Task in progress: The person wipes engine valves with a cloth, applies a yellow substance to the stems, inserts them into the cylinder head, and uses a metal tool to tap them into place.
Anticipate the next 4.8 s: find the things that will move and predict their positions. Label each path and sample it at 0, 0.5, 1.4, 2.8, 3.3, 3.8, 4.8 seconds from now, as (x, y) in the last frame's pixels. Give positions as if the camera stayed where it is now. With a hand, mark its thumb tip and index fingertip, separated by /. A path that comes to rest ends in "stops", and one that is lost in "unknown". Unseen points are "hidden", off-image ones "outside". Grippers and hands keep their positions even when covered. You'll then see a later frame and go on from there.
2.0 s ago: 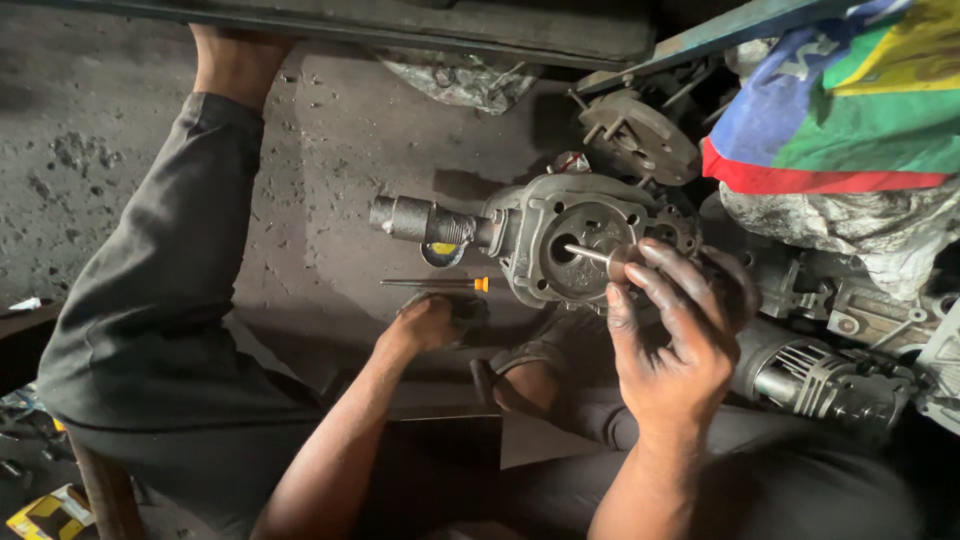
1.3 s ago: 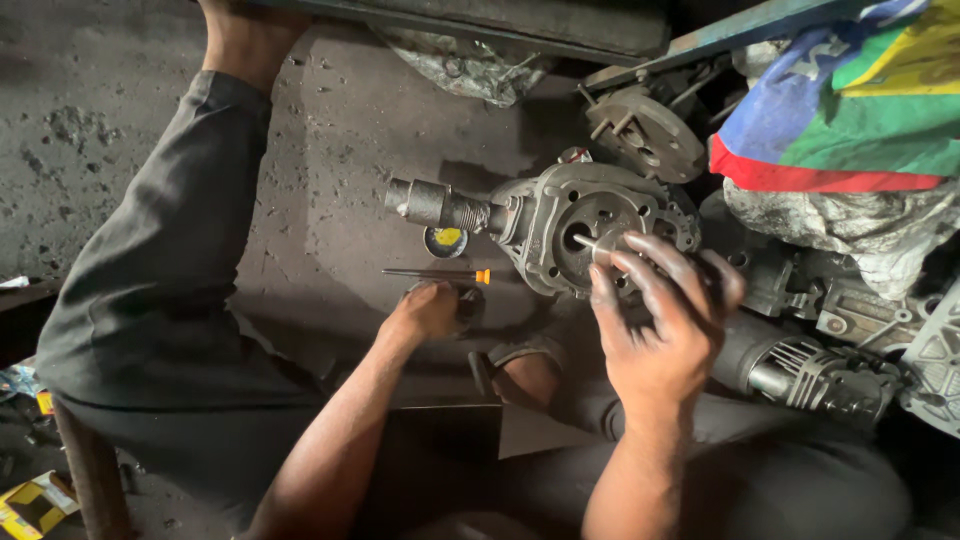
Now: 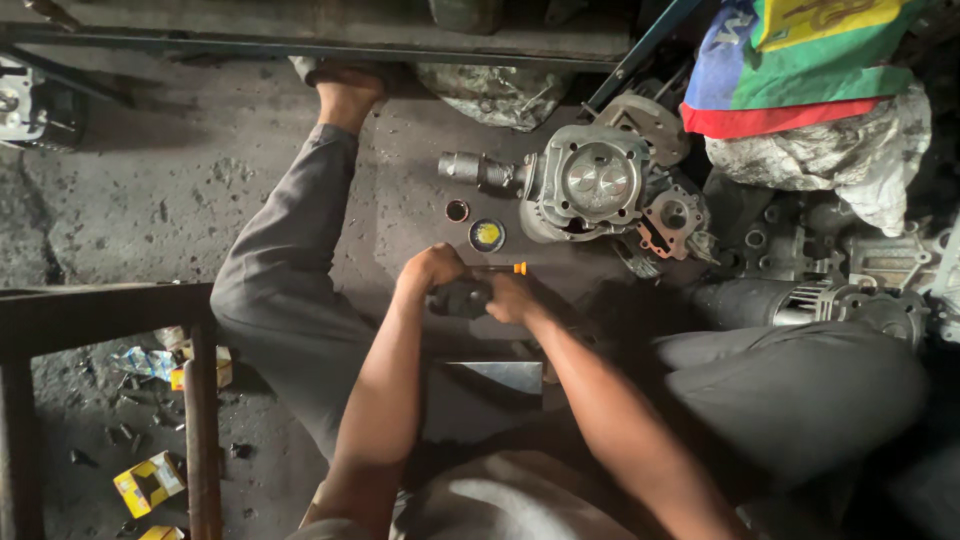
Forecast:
valve lapping stick with orange suction cup: (487, 268) (494, 275) (464, 275) (488, 293) (484, 285) (472, 286) (456, 307)
dark grey cloth rag: (458, 299) (447, 306) (397, 287) (423, 307) (391, 304) (419, 303) (406, 304)
left hand: (463, 273)/(460, 272) (451, 302)/(439, 292) (389, 253)/(373, 251) (416, 301)/(412, 289) (391, 257)/(397, 252) (406, 269)/(414, 259) (391, 274)/(407, 268)
right hand: (491, 302)/(470, 281) (518, 293)/(510, 279) (449, 298)/(451, 272) (444, 295)/(450, 289) (455, 293)/(447, 268) (439, 279)/(435, 265) (425, 295)/(412, 302)

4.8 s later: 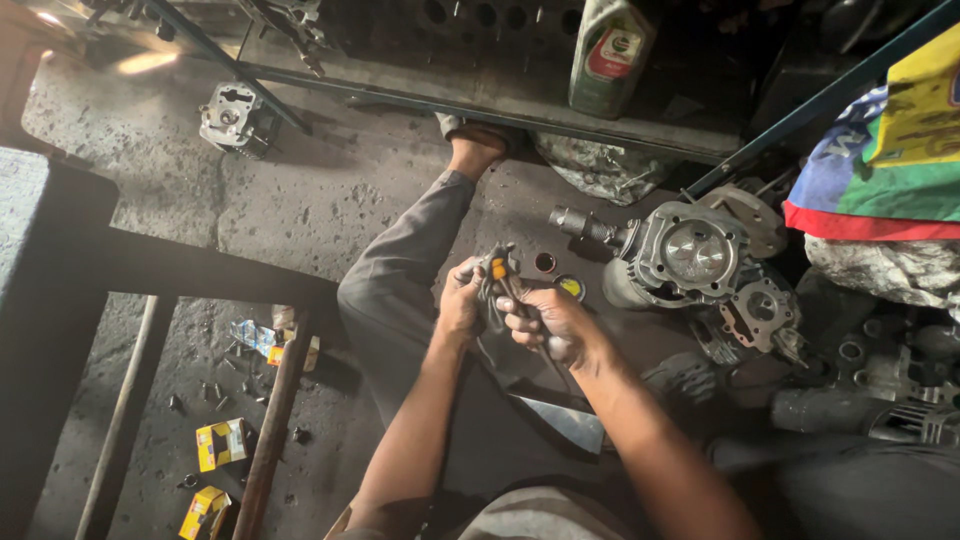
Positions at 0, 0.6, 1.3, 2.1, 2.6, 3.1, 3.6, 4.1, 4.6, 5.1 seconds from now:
valve lapping stick with orange suction cup: (528, 318) (524, 302) (555, 295) (546, 314) (545, 311) (547, 304) (521, 296) (516, 283) (478, 260) (521, 270)
dark grey cloth rag: (490, 297) (502, 281) (508, 282) (520, 291) (508, 293) (521, 309) (506, 294) (533, 307) (496, 295) (532, 308)
left hand: (484, 269)/(498, 267) (489, 256)/(494, 261) (512, 277)/(503, 279) (509, 269)/(516, 258) (491, 261)/(506, 264) (521, 277)/(540, 272) (488, 248)/(499, 259) (525, 287)/(541, 291) (484, 243)/(497, 265) (512, 263)/(515, 255)
right hand: (512, 286)/(501, 290) (526, 295)/(513, 300) (558, 295)/(556, 292) (546, 308)/(526, 286) (551, 298)/(524, 296) (552, 297)/(536, 299) (535, 296)/(540, 316) (540, 319)/(540, 304) (503, 315)/(506, 273) (524, 284)/(518, 283)

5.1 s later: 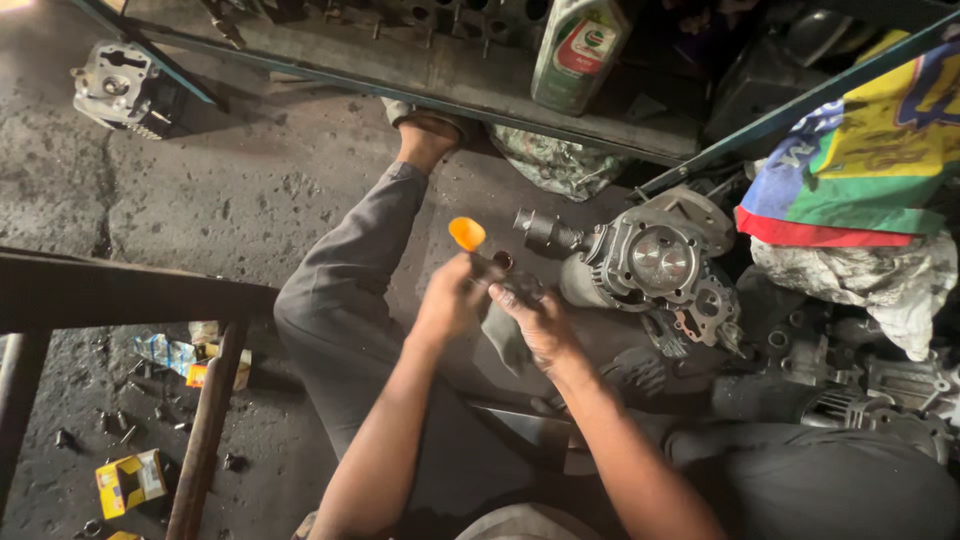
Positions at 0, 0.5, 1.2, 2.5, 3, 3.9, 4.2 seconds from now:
valve lapping stick with orange suction cup: (494, 279) (452, 262) (582, 341) (677, 244) (682, 234) stops
dark grey cloth rag: (506, 320) (471, 288) (572, 373) (549, 344) (556, 320) stops
left hand: (484, 272)/(487, 263) (451, 258)/(476, 265) (574, 357)/(561, 355) (551, 344)/(539, 328) (548, 304)/(537, 307) (552, 350)/(559, 339) (566, 335)/(561, 316)
right hand: (498, 294)/(490, 293) (472, 307)/(472, 279) (585, 359)/(572, 323) (646, 246)/(658, 238) (647, 236)/(664, 233) stops

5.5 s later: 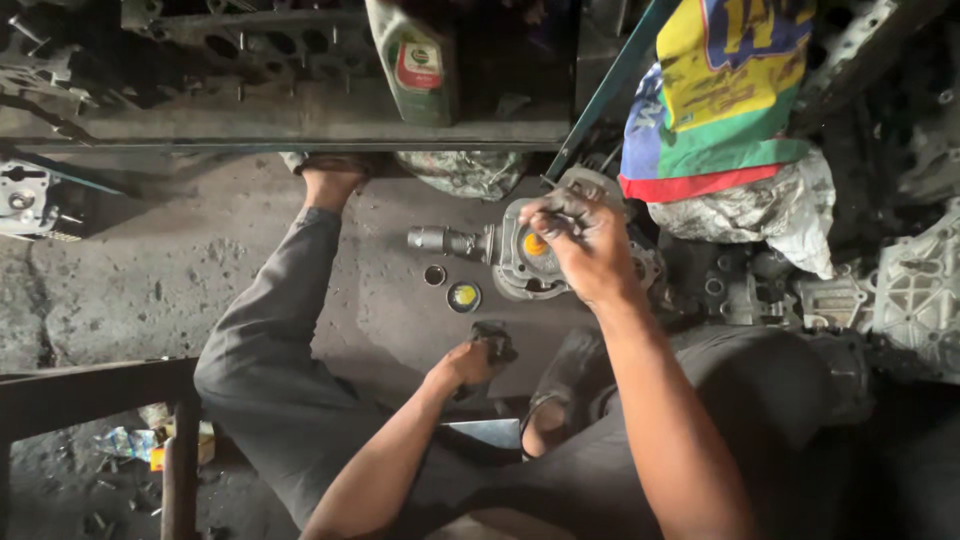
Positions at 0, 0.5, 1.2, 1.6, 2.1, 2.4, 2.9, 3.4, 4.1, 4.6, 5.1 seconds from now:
valve lapping stick with orange suction cup: (549, 225) (539, 220) (549, 241) (543, 228) (542, 215) (537, 212) (529, 209) (538, 215) (537, 217) (536, 208) (540, 204)
left hand: (507, 369)/(499, 352) (610, 467)/(598, 407) (591, 467)/(604, 418) (551, 442)/(586, 405) (425, 291)/(412, 265) (423, 302)/(418, 267) (437, 294)/(424, 272) (435, 295)/(425, 273) (413, 297)/(428, 269) (482, 290)/(508, 242) (467, 282)/(481, 247)
right hand: (536, 219)/(529, 216) (549, 214)/(539, 216) (571, 175)/(583, 225) (558, 181)/(574, 227) (533, 180)/(542, 199) (548, 213)/(541, 188) (526, 209)/(527, 190) (533, 212)/(538, 192) (526, 216)/(542, 203) (529, 204)/(538, 191) (536, 204)/(536, 188)

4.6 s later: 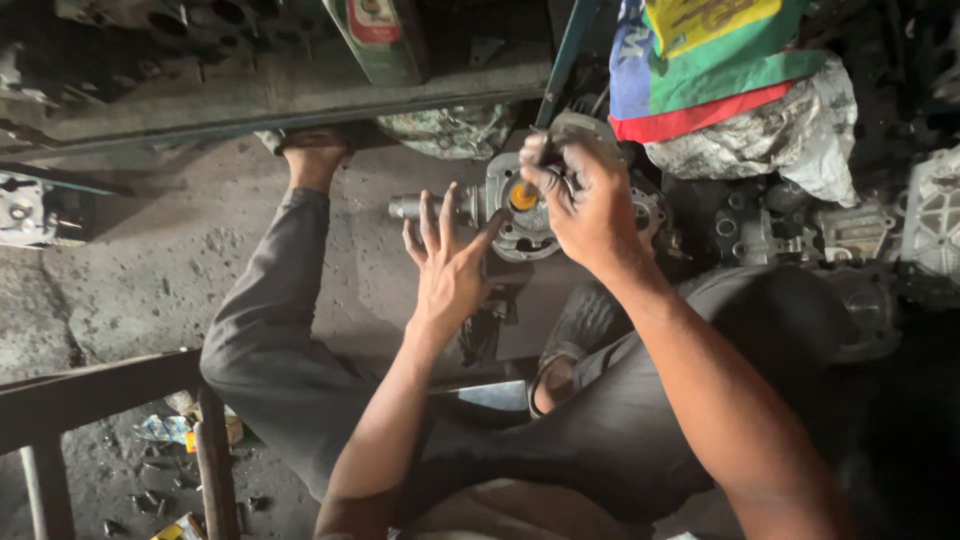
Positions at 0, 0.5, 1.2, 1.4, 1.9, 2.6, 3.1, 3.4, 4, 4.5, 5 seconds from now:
valve lapping stick with orange suction cup: (533, 171) (537, 166) (535, 174) (541, 175) (532, 178) (522, 171) (536, 186) (534, 188) (536, 190) (522, 159) (514, 153)
dark grey cloth rag: (485, 322) (485, 322) (488, 322) (500, 320) (493, 325) (491, 324) (491, 335) (487, 350) stops
left hand: (484, 263)/(507, 210) (468, 256)/(478, 218) (515, 322)/(509, 309) (509, 314)/(505, 304) (493, 308)/(490, 302) (496, 314)/(494, 295) (495, 311)/(492, 293) (508, 314)/(497, 307) (581, 222)/(536, 115) (498, 130)/(521, 80) (464, 59)/(494, 13)
right hand: (525, 168)/(533, 153) (533, 167)/(531, 149) (536, 176)/(542, 131) (524, 178)/(542, 137) (515, 178)/(542, 156) (498, 161)/(523, 121) (537, 114)/(553, 167) (561, 97)/(553, 147) (601, 79)/(591, 67) (575, 98)/(557, 85) (532, 147)/(517, 132)

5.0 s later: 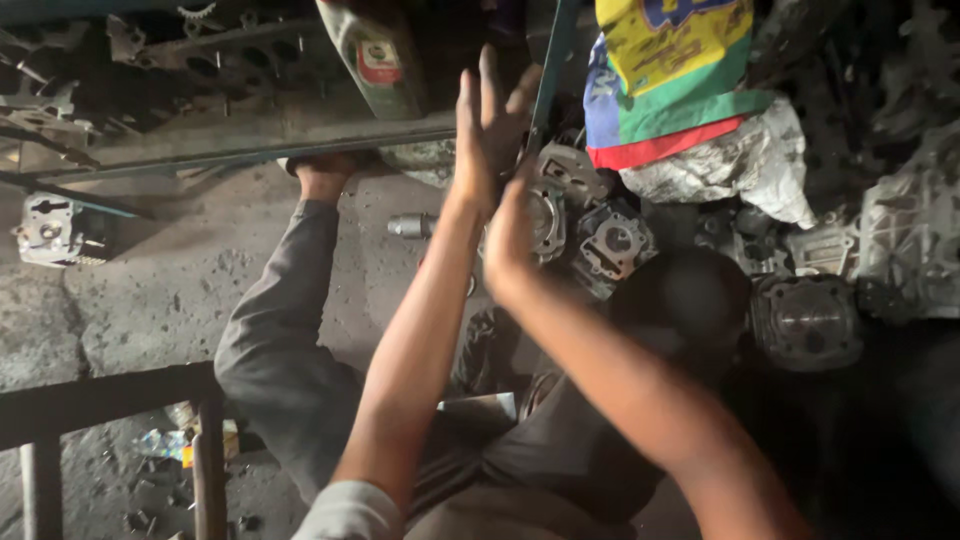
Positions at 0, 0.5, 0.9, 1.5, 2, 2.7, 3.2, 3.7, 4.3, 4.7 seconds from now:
valve lapping stick with orange suction cup: (514, 172) (506, 199) (534, 207) (535, 203) (517, 194) (511, 204) (528, 208) stops
left hand: (470, 90)/(499, 53) (487, 93)/(523, 60) (454, 258)/(440, 217) (509, 187)/(522, 145) (516, 149)/(527, 97) (487, 186)/(498, 143) (526, 342)/(515, 301) (568, 341)/(550, 275) (573, 311)/(557, 255) (579, 312)/(563, 254)
right hand: (532, 169)/(520, 157) (536, 176)/(533, 154) (586, 99)/(552, 82) (573, 124)/(525, 138) (555, 156)/(535, 146) (550, 164)/(560, 142) (659, 127)/(636, 131) (713, 147)/(692, 151) (717, 140)/(694, 148) (728, 140)/(705, 144)

